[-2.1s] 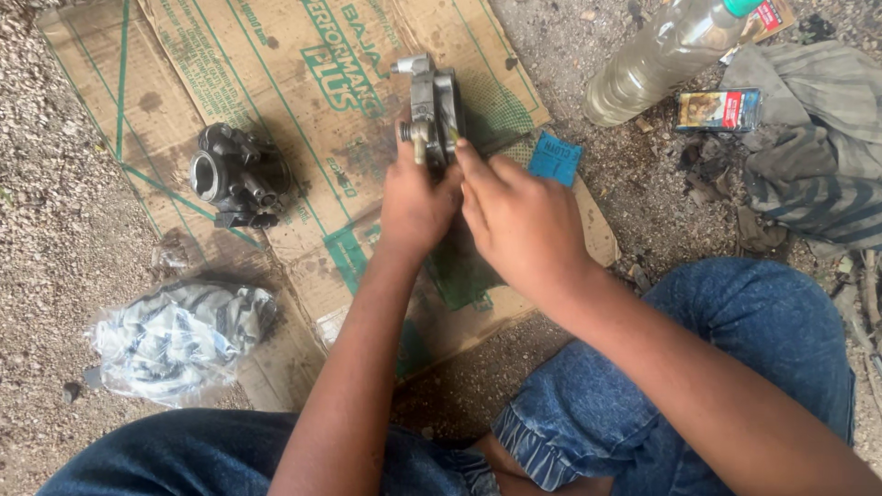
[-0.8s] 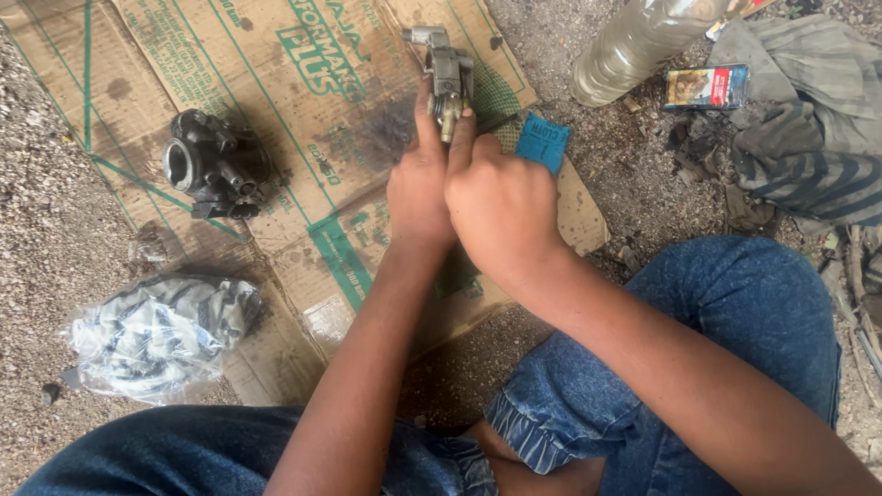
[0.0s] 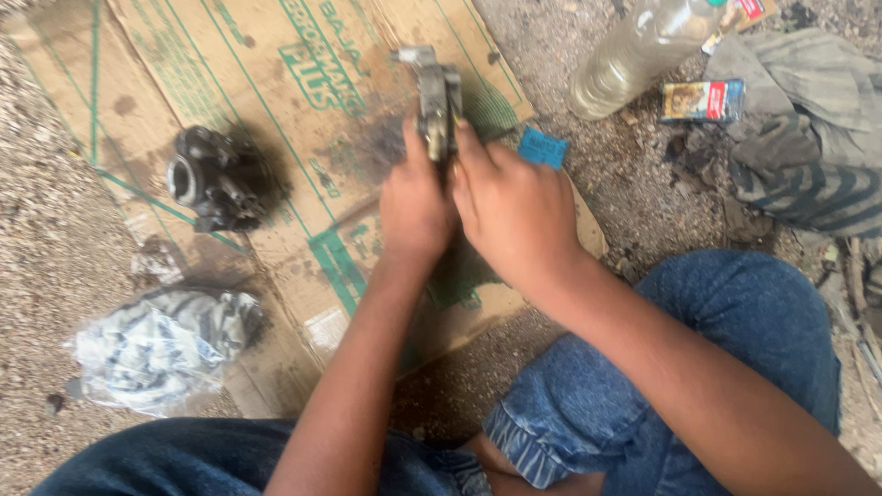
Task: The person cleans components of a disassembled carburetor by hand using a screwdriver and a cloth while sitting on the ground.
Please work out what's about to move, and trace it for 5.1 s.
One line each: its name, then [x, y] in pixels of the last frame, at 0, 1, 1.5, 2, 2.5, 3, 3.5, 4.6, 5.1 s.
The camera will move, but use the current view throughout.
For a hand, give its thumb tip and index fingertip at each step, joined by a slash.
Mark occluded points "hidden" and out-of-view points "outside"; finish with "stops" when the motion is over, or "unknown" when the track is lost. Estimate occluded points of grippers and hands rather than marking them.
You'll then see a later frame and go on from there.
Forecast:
round silver carburetor housing: [436, 99] [405, 99] [403, 95] [400, 96] [396, 91] [396, 95] [389, 94] [385, 96] [395, 96]
yellow-handled screwdriver: [456, 124] [433, 140] [435, 123] [446, 161] [447, 143] [424, 139] [439, 129] [442, 129] [468, 167]
left hand: [455, 161]/[409, 106] [436, 152]/[402, 118] [436, 147]/[399, 115] [434, 146]/[397, 118] [433, 145]/[393, 113] [428, 139]/[390, 111] [427, 142]/[392, 106] [425, 147]/[388, 121] [428, 144]/[388, 108]
right hand: [458, 170]/[462, 123] [443, 190]/[438, 145] [446, 170]/[441, 127] [445, 177]/[439, 133] [449, 156]/[443, 112] [440, 182]/[432, 141] [494, 158]/[453, 132] [447, 151]/[444, 114] [467, 177]/[455, 148]

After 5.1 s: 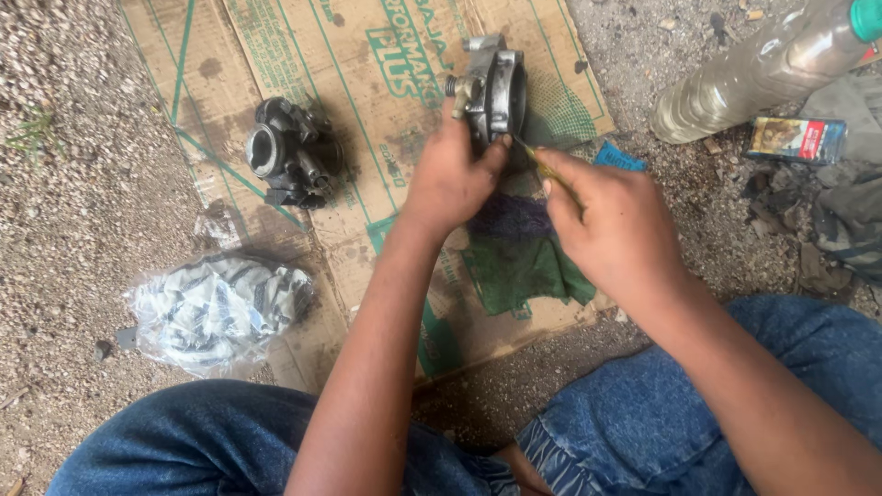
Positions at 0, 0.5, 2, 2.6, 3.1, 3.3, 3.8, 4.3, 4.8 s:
round silver carburetor housing: [493, 90] [496, 90] [508, 93] [512, 98] [457, 99] stops
yellow-handled screwdriver: [549, 171] [552, 165] [599, 99] [599, 119] [597, 97] [603, 98] [657, 86] [684, 162] [631, 206]
green and purple cloth: [521, 258] [521, 258] [521, 258] [521, 258] [521, 258] [521, 258] [620, 243] [635, 171] [835, 313]
left hand: [501, 143]/[464, 103] [504, 143]/[460, 102] [511, 150]/[478, 104] [505, 156]/[483, 104] [455, 136]/[424, 127] [498, 178]/[460, 163] [533, 188]/[516, 139] [502, 152]/[485, 128] [567, 162]/[585, 148]
right hand: [546, 182]/[537, 150] [552, 182]/[547, 148] [618, 117]/[593, 125] [605, 107]/[574, 113] [603, 108]/[586, 115] [608, 106]/[595, 109] [676, 91]/[657, 90] [671, 164]/[651, 162] [627, 211]/[646, 203]

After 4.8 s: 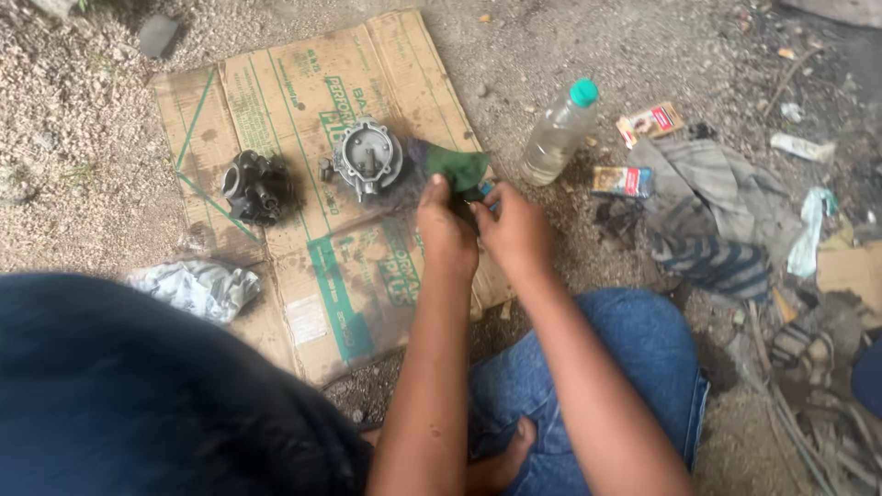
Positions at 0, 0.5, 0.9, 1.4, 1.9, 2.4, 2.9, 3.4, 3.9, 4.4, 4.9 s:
yellow-handled screwdriver: [478, 204] [463, 250] [372, 209] [215, 259] [309, 225] [362, 299] [361, 287] [390, 202] [416, 224] [471, 204] [462, 185]
green and purple cloth: [449, 168] [425, 185] [278, 153] [73, 214] [297, 161] [375, 273] [372, 257] [404, 188] [350, 165] [374, 186] [381, 211]
smartphone in clear case: hidden hidden hidden hidden [378, 464] [81, 303] [176, 263] [212, 273] stops
left hand: [432, 173]/[446, 166] [401, 184]/[416, 171] [243, 146]/[280, 124] outside/[95, 184] [264, 115]/[283, 124] [435, 292]/[437, 283] [432, 280]/[433, 270] [402, 213]/[414, 218] [337, 174]/[359, 162] [366, 184]/[380, 186] [349, 190]/[336, 176]
right hand: [474, 206]/[490, 203] [455, 222]/[474, 222] [448, 335]/[451, 331] outside [467, 447]/[467, 436] [156, 283]/[165, 292] [234, 255]/[238, 263] [397, 208]/[394, 198] [426, 236]/[434, 248] [471, 219]/[487, 220] [460, 199]/[474, 194]

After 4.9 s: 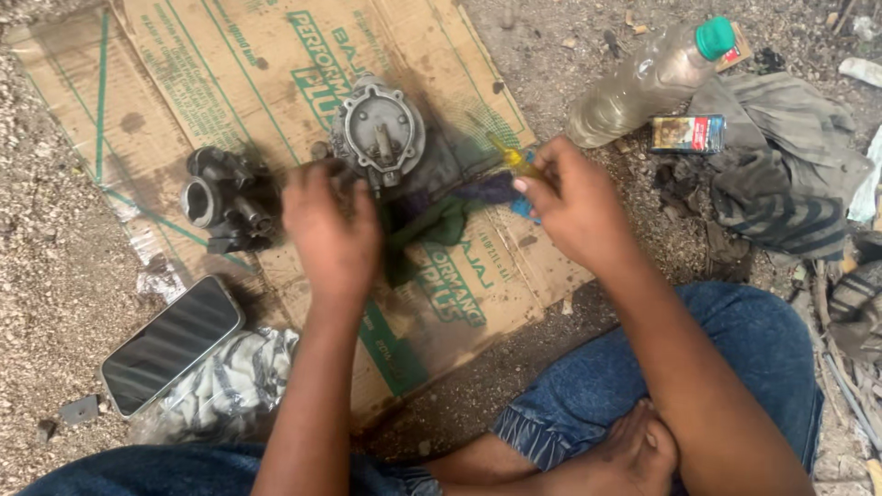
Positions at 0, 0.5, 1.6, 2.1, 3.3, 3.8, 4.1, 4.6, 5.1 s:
round silver carburetor housing: [379, 132] [379, 132] [436, 118] [448, 118] [433, 131] stops
yellow-handled screwdriver: [518, 163] [503, 176] [443, 167] [440, 160] [438, 177] [434, 171] stops
left hand: [359, 186]/[335, 167] [368, 188]/[305, 139] [436, 199]/[408, 186] [437, 202]/[414, 188] [438, 205]/[414, 185] stops
right hand: [519, 183]/[535, 174] [501, 193]/[517, 186] [463, 204]/[451, 165] [460, 210]/[447, 164] [460, 212]/[444, 173] [454, 211]/[437, 170] [457, 212]/[439, 173] [447, 205]/[431, 169] [452, 212]/[433, 173]

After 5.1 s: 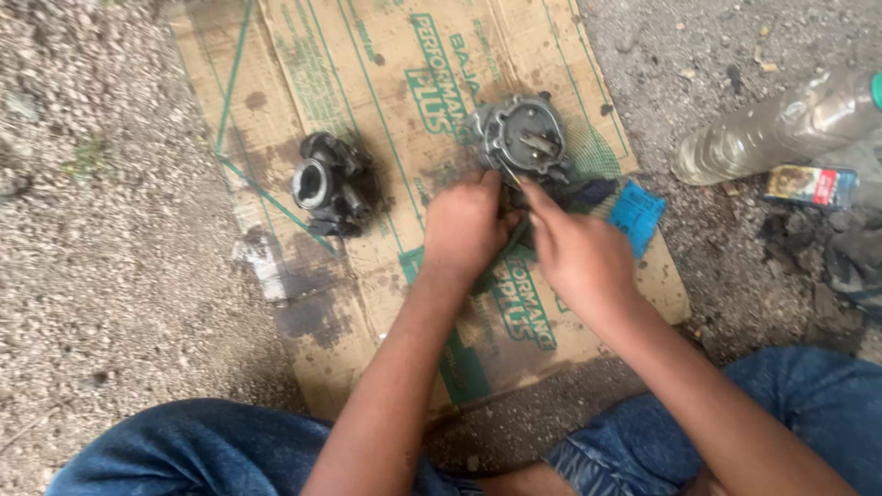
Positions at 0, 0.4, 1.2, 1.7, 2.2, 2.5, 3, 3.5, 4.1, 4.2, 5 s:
yellow-handled screwdriver: [520, 180] [519, 188] [519, 181] [523, 193] [535, 198] [531, 187] [533, 186] [540, 185] [533, 182] [529, 183] [542, 205]
clear plastic bag of rags: [384, 296] [384, 296] [384, 296] [384, 296] [384, 296] [384, 296] [391, 280] outside hidden hidden hidden
left hand: [515, 215]/[492, 190] [514, 215]/[494, 193] [510, 215]/[492, 193] [510, 216]/[489, 192] [511, 214]/[488, 189] [514, 215]/[491, 190] [449, 299]/[417, 267] [508, 416]/[542, 377] [570, 365]/[584, 328] [594, 347]/[605, 311] [488, 207]/[470, 102]
right hand: [538, 225]/[524, 182] [530, 215]/[519, 173] [542, 219]/[522, 175] [538, 223]/[523, 185] [554, 220]/[537, 185] [545, 210]/[527, 174] [550, 207]/[530, 173] [552, 200]/[536, 165] [544, 204]/[529, 168] [543, 207]/[527, 168] [554, 225]/[541, 192]

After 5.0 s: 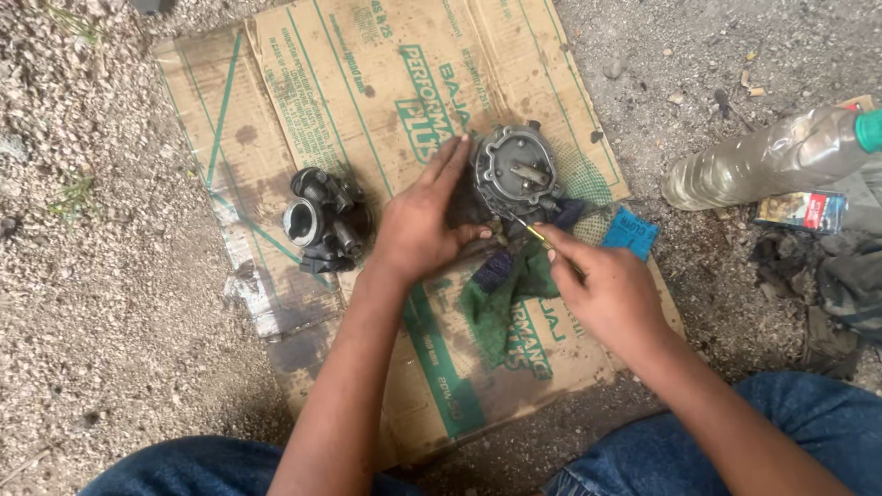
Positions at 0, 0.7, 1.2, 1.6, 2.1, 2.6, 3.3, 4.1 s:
round silver carburetor housing: [514, 172] [504, 169] [502, 176] [504, 169] [503, 176] [502, 173] [500, 174] [489, 153]
yellow-handled screwdriver: [540, 237] [560, 226] [569, 226] [561, 227] [566, 226] [564, 228] [561, 238] [563, 206]
left hand: [484, 238]/[464, 132] [508, 236]/[448, 160] [512, 234]/[448, 180] [510, 227]/[454, 180] [508, 230]/[454, 181] [507, 232]/[453, 183] [505, 230]/[451, 182] [492, 205]/[439, 186]
right hand: [553, 258]/[539, 222] [563, 254]/[552, 219] [573, 251]/[559, 222] [572, 245]/[561, 213] [571, 243]/[559, 216] [571, 250]/[559, 220] [569, 257]/[559, 225] [568, 225]/[558, 195]

